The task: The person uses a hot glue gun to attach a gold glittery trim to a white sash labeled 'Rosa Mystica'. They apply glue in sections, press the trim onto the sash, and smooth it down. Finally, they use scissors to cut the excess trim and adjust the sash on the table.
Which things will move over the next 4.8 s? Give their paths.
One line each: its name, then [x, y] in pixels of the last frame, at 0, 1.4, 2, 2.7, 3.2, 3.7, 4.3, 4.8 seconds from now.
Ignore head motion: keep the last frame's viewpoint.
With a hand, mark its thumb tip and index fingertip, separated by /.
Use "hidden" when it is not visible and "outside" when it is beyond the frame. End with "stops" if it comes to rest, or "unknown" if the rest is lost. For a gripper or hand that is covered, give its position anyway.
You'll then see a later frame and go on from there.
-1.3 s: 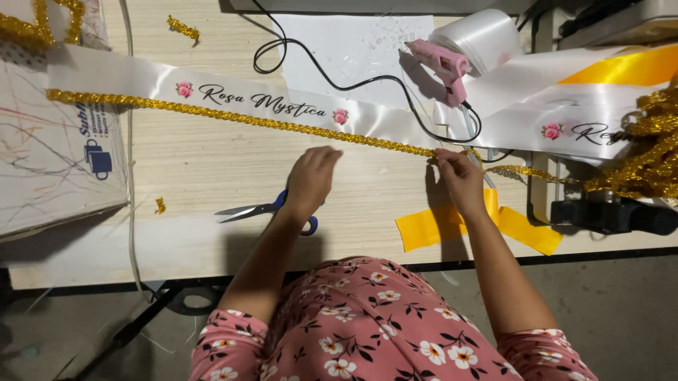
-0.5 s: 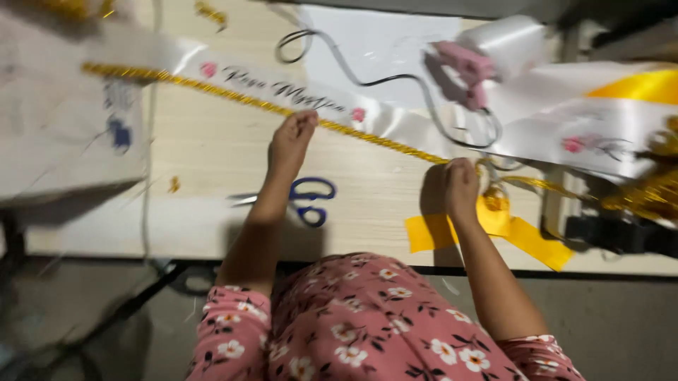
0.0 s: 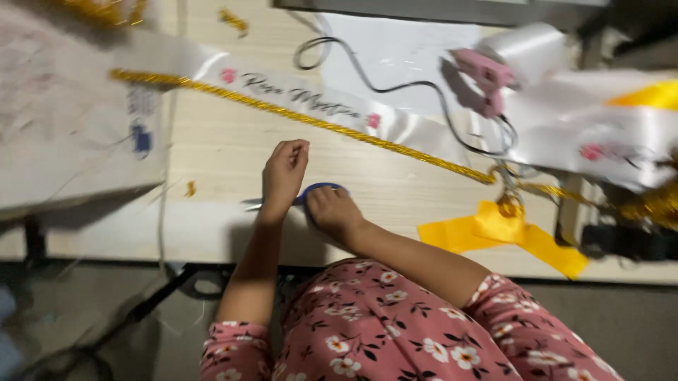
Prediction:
white 'Rosa Mystica' sash with gold trim: [299, 98] [304, 100] [337, 91] [338, 93] [341, 96] [349, 97] [341, 98] [341, 98]
blue-handled scissors: [300, 201] [505, 174] [462, 237] [475, 201] [479, 202] [479, 206] [482, 205] [484, 203]
left hand: [304, 146]/[304, 143] [455, 156]/[451, 161] [485, 142]/[479, 141] [489, 149]/[486, 142] [489, 150]/[489, 144] [499, 145]/[521, 144] [495, 159]/[501, 162] [492, 159]/[497, 162]
right hand: [315, 210]/[314, 199] [497, 183]/[512, 171] [449, 274]/[445, 245] [464, 238]/[444, 213] [470, 236]/[447, 222] [472, 242]/[448, 226] [469, 241]/[450, 220] [473, 239]/[453, 227]

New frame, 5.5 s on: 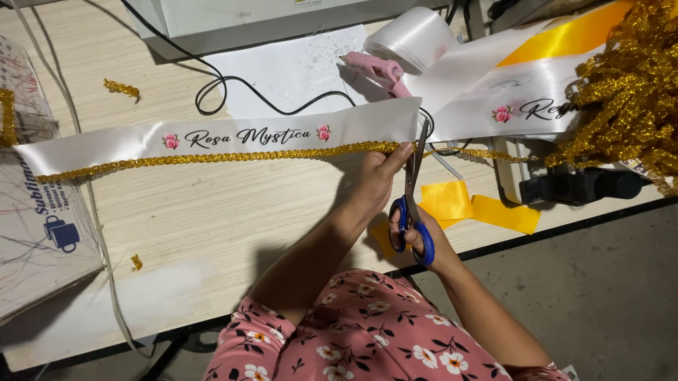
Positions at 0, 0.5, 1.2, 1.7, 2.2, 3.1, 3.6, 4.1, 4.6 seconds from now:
white 'Rosa Mystica' sash with gold trim: [246, 139] [245, 139] [244, 140] [245, 139] [246, 140] [232, 147] [252, 150] [270, 145] [225, 168]
blue-handled scissors: [411, 196] [409, 194] [407, 191] [407, 190] [427, 187] [375, 217] stops
left hand: [406, 147]/[415, 151] [409, 147]/[416, 149] [409, 149]/[417, 151] [409, 150]/[416, 154] [392, 143]/[396, 138] [372, 174]/[364, 163] [377, 180]/[389, 162] [307, 156]/[331, 150] [194, 185]/[215, 197]
right hand: [409, 236]/[394, 223] [414, 233]/[393, 222] [418, 231]/[391, 218] [417, 228]/[394, 216] [402, 210]/[412, 197] [377, 172]/[372, 172] [414, 150]/[410, 156] [473, 155]/[459, 158] [463, 153]/[459, 168]

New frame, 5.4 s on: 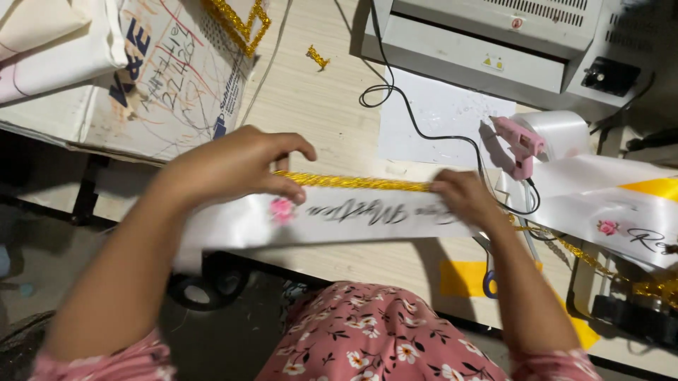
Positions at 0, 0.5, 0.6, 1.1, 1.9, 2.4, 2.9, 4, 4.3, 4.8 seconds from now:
white 'Rosa Mystica' sash with gold trim: [355, 210] [437, 197] [432, 187] [431, 180] [431, 184] stops
left hand: [304, 204]/[311, 159] [339, 165]/[344, 152] [333, 160]/[337, 148] [347, 165]/[362, 150] [349, 167]/[357, 148] [349, 164]/[356, 147] [354, 165]/[361, 147] stops
right hand: [433, 185]/[435, 190] [512, 189]/[525, 191] [496, 184]/[509, 186] [370, 169]/[370, 154] [365, 166]/[366, 154] [371, 173]/[370, 156] stops

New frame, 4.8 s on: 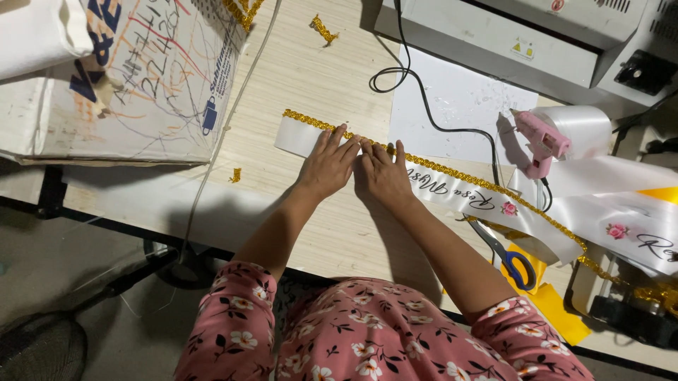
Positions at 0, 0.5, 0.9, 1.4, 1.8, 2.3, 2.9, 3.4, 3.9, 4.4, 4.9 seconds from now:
left hand: [350, 163]/[357, 141] [344, 150]/[353, 137] [344, 149]/[354, 142] [340, 147]/[348, 136] [323, 145]/[335, 137] [318, 145]/[334, 136] [319, 145]/[334, 137] [310, 141]/[320, 134] [375, 149]/[379, 142] [368, 155]/[373, 152] [335, 121]/[334, 119]
right hand: [369, 167]/[367, 151] [373, 159]/[366, 148] [390, 146]/[383, 145] [407, 146]/[401, 142] [403, 149]/[396, 144] [410, 148]/[404, 143] [411, 144]/[405, 140] [399, 153]/[395, 154] [390, 157]/[385, 154] [389, 160]/[386, 157] [410, 142]/[402, 145]

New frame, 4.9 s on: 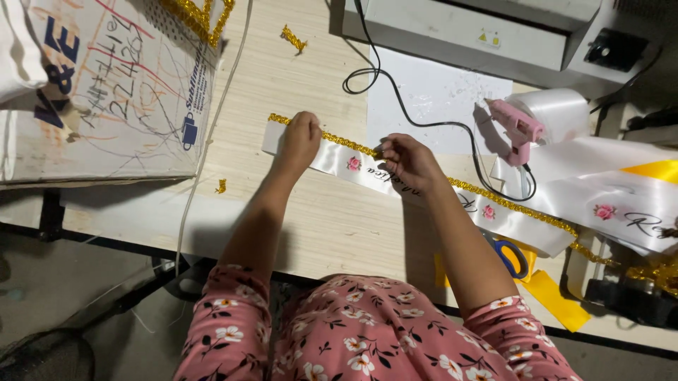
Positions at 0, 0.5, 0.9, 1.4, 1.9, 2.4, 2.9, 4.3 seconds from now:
left hand: [320, 124]/[318, 123] [394, 113]/[394, 108] [383, 99]/[388, 96] [390, 95]/[393, 91] [378, 87]/[383, 88] [386, 97]/[389, 89] [382, 83]/[382, 85] [419, 116]/[427, 119]
right hand: [397, 138]/[389, 142] [423, 119]/[417, 105] [400, 120]/[404, 94] [417, 127]/[411, 105] [385, 133]/[398, 97] [421, 113]/[409, 99] [399, 125]/[401, 88] [427, 97]/[426, 108]

